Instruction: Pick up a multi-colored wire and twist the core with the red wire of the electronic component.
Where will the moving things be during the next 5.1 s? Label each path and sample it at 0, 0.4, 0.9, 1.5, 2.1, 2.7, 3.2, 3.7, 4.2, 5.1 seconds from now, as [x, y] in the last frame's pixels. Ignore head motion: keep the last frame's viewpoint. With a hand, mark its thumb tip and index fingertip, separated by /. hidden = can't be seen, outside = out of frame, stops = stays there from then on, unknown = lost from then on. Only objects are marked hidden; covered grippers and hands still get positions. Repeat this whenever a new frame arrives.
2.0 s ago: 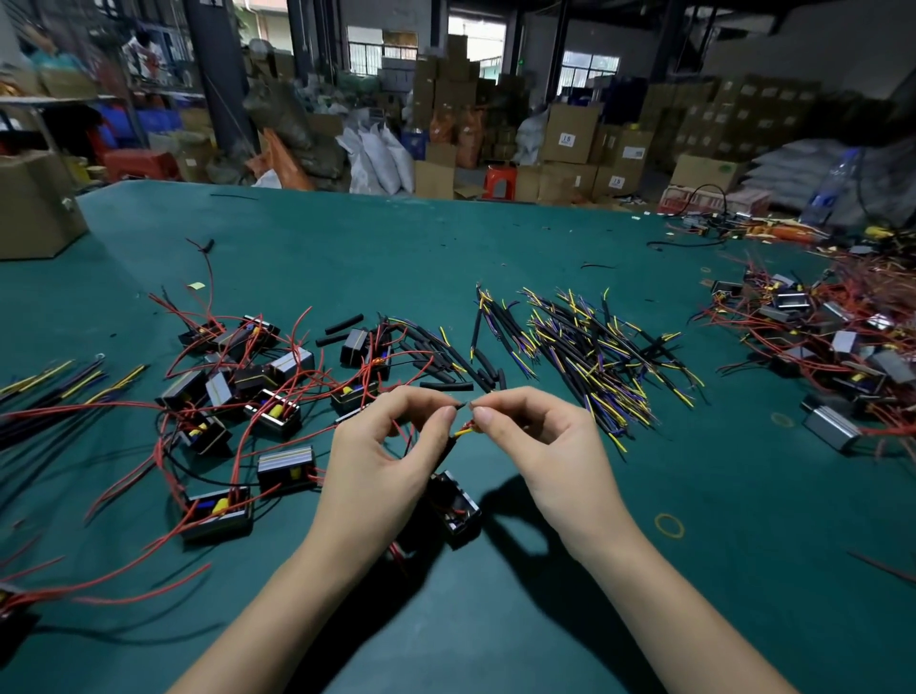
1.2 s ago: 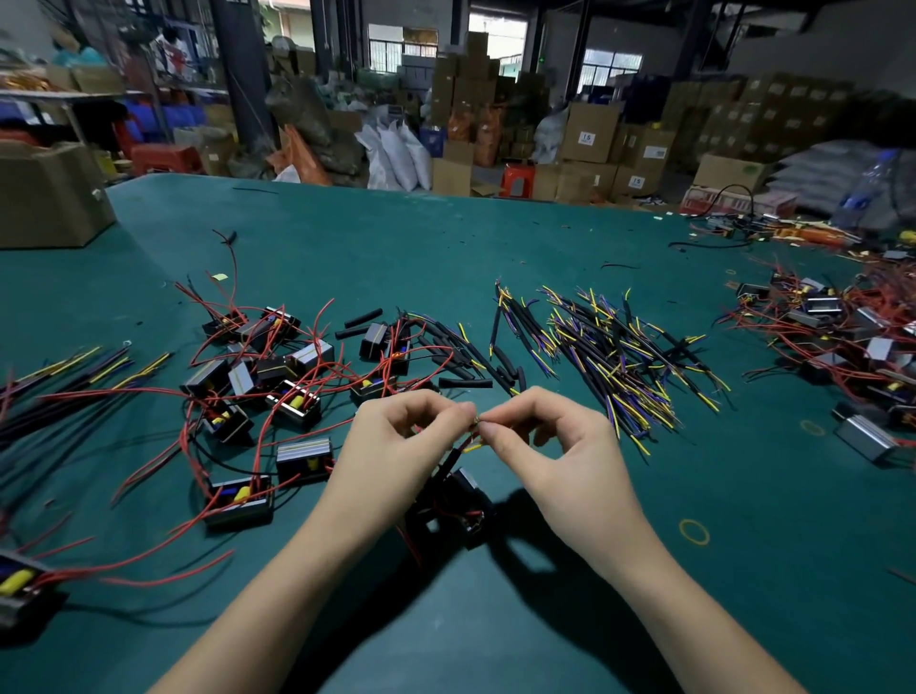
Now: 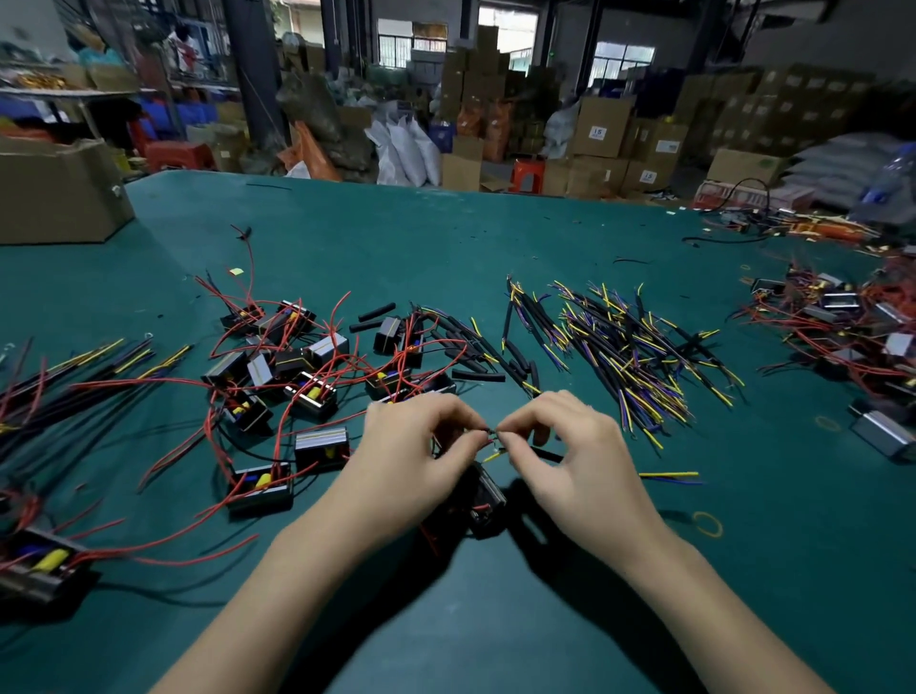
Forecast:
black-sleeved yellow and purple wire: [640, 475] [539, 466] [500, 463] [502, 446] [637, 457] [550, 447] [498, 425] [496, 434] [532, 448] [542, 467]
left hand: [486, 430]/[487, 438] [494, 430]/[487, 438] [488, 441]/[480, 453] [487, 432]/[482, 441] [501, 440]/[493, 453] [482, 421]/[476, 425] [463, 425]/[485, 415] [471, 423]/[481, 414] [505, 461]/[491, 447] [495, 471]/[484, 458]
right hand: [500, 435]/[499, 443] [497, 444]/[494, 448] [493, 444]/[497, 454] [498, 427]/[490, 436] [496, 446]/[501, 454] [505, 433]/[501, 426] [499, 426]/[499, 440] [495, 441]/[494, 445] [514, 410]/[507, 422] [485, 442]/[484, 445]

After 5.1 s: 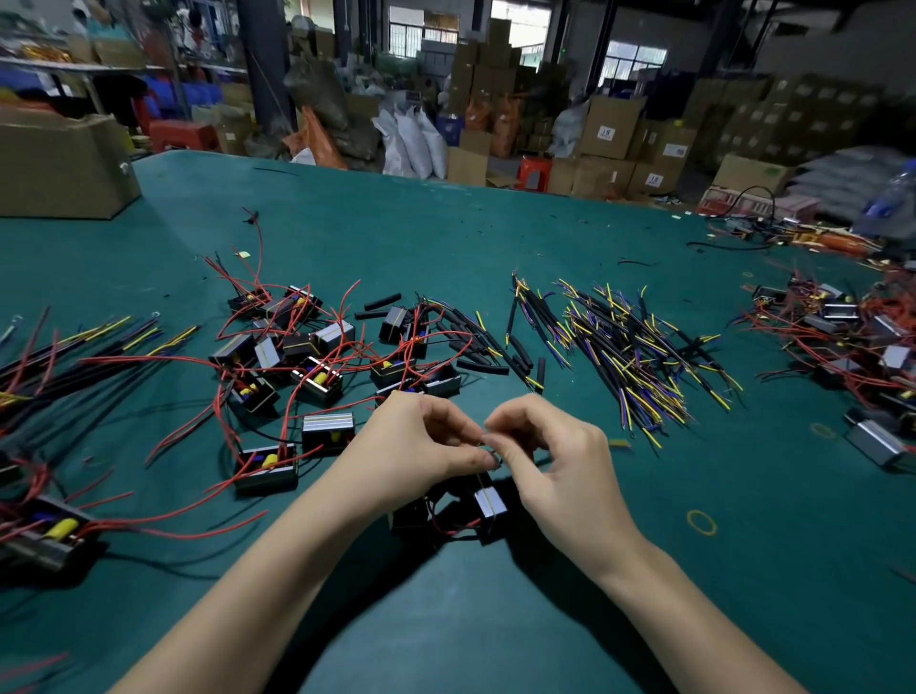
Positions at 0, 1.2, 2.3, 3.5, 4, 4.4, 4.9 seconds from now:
black-sleeved yellow and purple wire: [544, 459] [542, 451] [537, 452] [506, 455] [530, 468] [522, 468] [522, 474]
left hand: [497, 462]/[487, 448] [485, 428]/[491, 446] [481, 415]/[484, 437] [493, 425]/[493, 438] [485, 445]/[489, 460] [490, 432]/[489, 448] [489, 456]/[484, 455]
right hand: [489, 433]/[488, 435] [489, 440]/[486, 438] [485, 436]/[485, 438] [494, 451]/[501, 450] [488, 465]/[500, 474] [484, 449]/[497, 450] [485, 456]/[495, 459]

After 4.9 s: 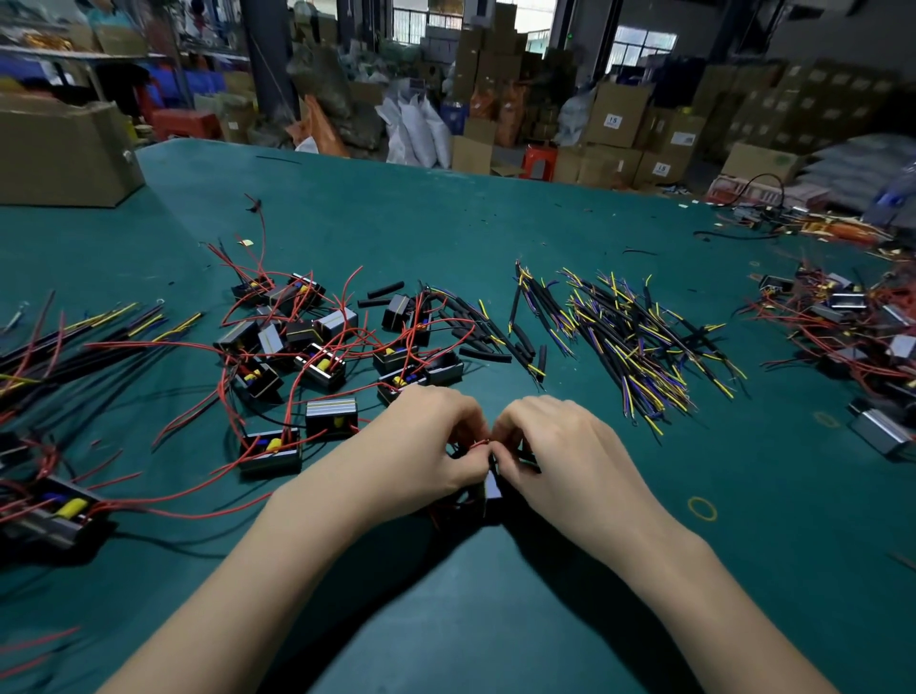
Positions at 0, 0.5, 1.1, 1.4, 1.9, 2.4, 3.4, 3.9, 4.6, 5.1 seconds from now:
black and silver electronic component with red wires: [481, 497] [478, 495] [477, 492] [474, 492] [467, 499] [469, 492] [478, 493] [472, 494] [464, 489] [477, 490]
black-sleeved yellow and purple wire: [528, 461] [643, 463] [640, 486] [632, 483] [530, 444] [536, 448] [659, 471] [555, 431] [575, 445] [571, 441]
left hand: [495, 443]/[489, 442] [490, 425]/[487, 436] [483, 432]/[482, 426] [475, 433]/[482, 393] [476, 449]/[477, 410] [489, 432]/[479, 405] [493, 428]/[501, 430] [489, 423]/[489, 432] [469, 437]/[472, 447] [501, 431]/[505, 440]
right hand: [490, 443]/[500, 446] [516, 435]/[514, 439] [496, 440]/[498, 443] [489, 435]/[490, 439] [485, 433]/[487, 437] [491, 434]/[493, 437] [514, 421]/[518, 439] [499, 431]/[503, 427] [517, 435]/[509, 439] [513, 432]/[518, 426]

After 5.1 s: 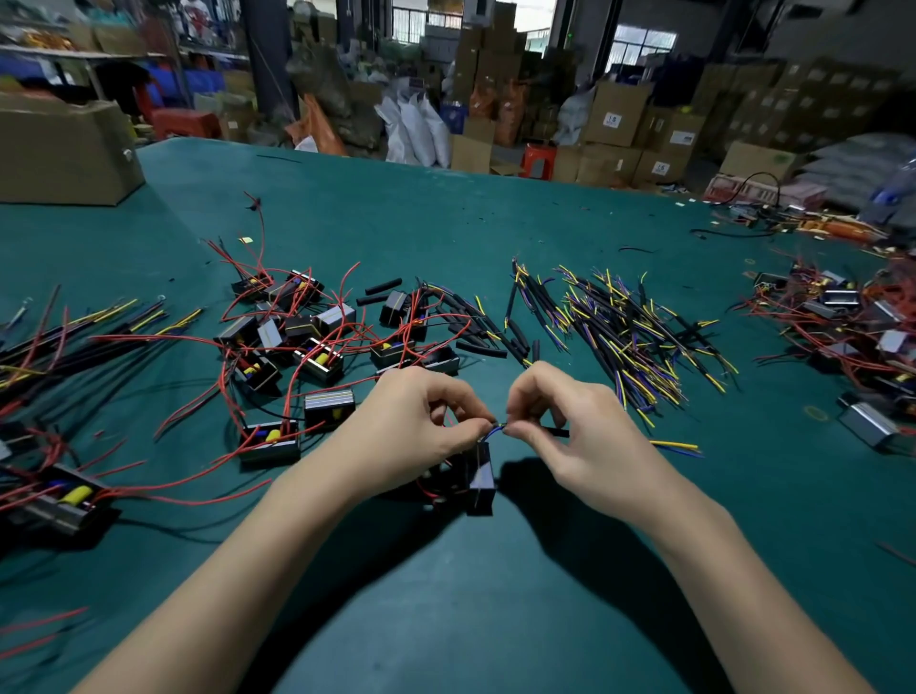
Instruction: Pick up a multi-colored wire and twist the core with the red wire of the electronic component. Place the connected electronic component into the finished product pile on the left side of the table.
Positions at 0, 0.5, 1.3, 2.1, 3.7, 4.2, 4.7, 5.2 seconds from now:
black and silver electronic component with red wires: [469, 479] [467, 480] [466, 482] [453, 477] outside outside outside outside
black-sleeved yellow and purple wire: [561, 432] [560, 417] [552, 427] [562, 421] outside [64, 380] [52, 354] [52, 354]
left hand: [493, 423]/[497, 431] [481, 429]/[464, 420] [489, 415]/[479, 421] [430, 339]/[437, 356] unknown
right hand: [505, 423]/[510, 418] [513, 405]/[523, 403] [505, 410]/[503, 412] [506, 401]/[500, 407] outside [59, 376]/[19, 385] [348, 244]/[346, 251] [449, 308]/[463, 330]

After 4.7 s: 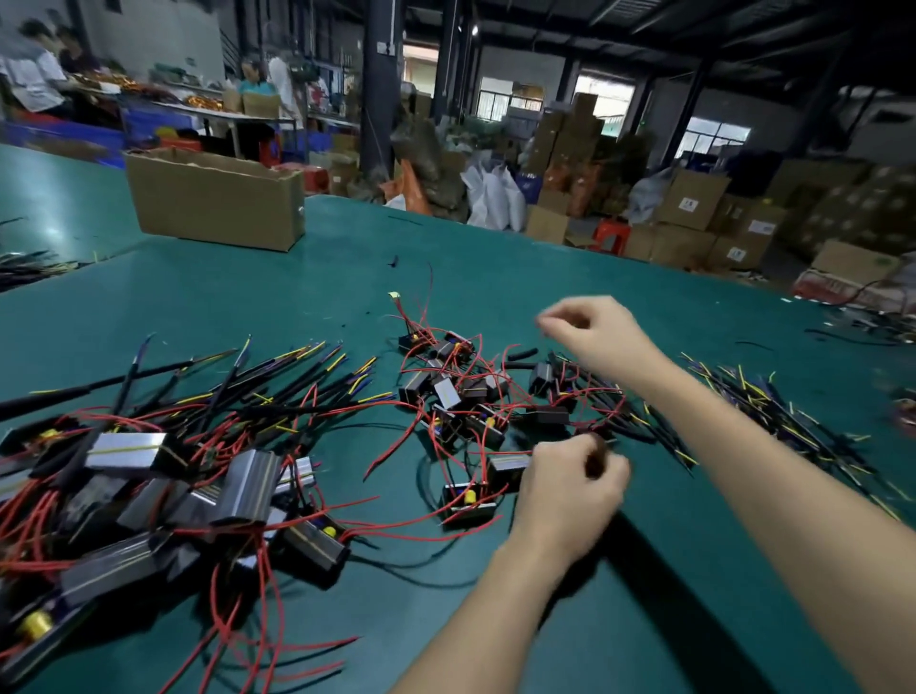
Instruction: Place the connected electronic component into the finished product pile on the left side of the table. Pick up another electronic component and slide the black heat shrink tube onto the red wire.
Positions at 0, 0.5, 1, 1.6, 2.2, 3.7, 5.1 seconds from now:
black and silver electronic component with red wires: [541, 419] [541, 419] [660, 400] [685, 495] [645, 474] [595, 509] [594, 510]
left hand: [610, 455]/[591, 480] [602, 449]/[579, 480] [597, 442]/[570, 409] [533, 410]/[559, 387] [697, 463]/[717, 454] [638, 466]/[639, 481] [646, 466]/[650, 456]
right hand: [542, 323]/[534, 327] [614, 390]/[622, 412] [712, 323]/[706, 330] [762, 406]/[741, 411] [714, 450]/[711, 446] [678, 472]/[681, 464] [782, 460]/[767, 449]

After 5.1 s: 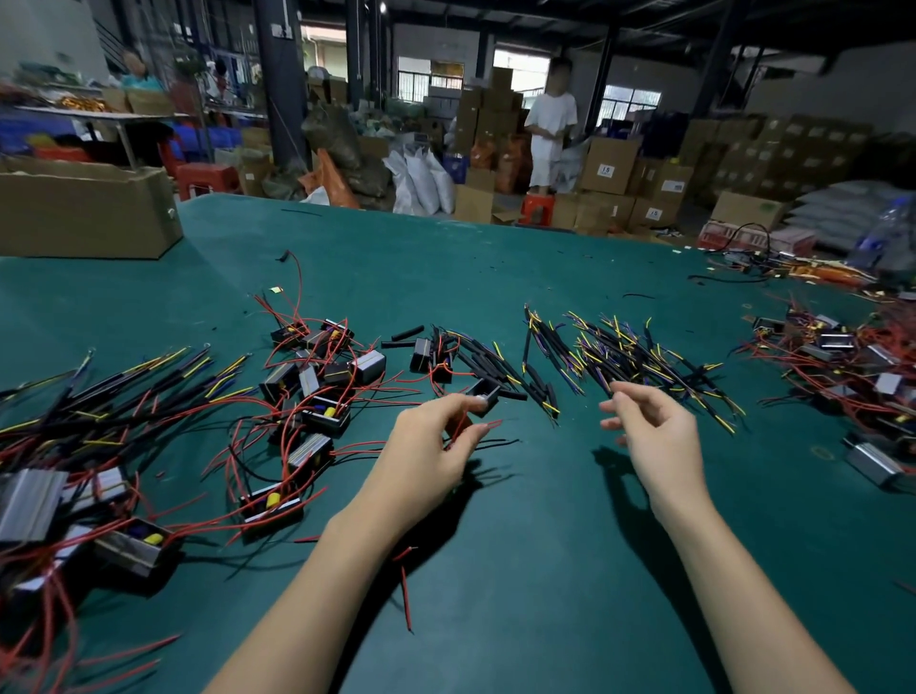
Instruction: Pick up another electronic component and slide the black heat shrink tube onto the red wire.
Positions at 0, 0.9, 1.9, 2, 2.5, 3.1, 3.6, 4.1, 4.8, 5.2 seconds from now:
black and silver electronic component with red wires: [447, 472] [433, 493] [436, 499] [437, 498] [437, 499] [437, 502] [437, 497] [436, 500] [446, 497] [446, 496]
black heat shrink tube: [555, 375] [552, 351] [533, 382] [537, 381] [532, 384] [521, 392] [517, 391] [514, 404] [494, 419] [482, 422]
left hand: [487, 422]/[492, 412] [460, 398]/[465, 404] [479, 403]/[482, 412] [480, 405]/[483, 414] [479, 404]/[482, 415] [480, 411]/[473, 421] [473, 404]/[474, 412] [472, 413]/[477, 418] [473, 423]/[469, 428] [483, 428]/[479, 428]
right hand: [618, 397]/[607, 389] [550, 356]/[534, 353] [527, 373]/[528, 382] [534, 370]/[534, 380] [526, 372]/[529, 384] [505, 389]/[514, 379] [499, 393]/[510, 375] [494, 405]/[498, 389] [487, 414]/[486, 406] [484, 416]/[485, 421]

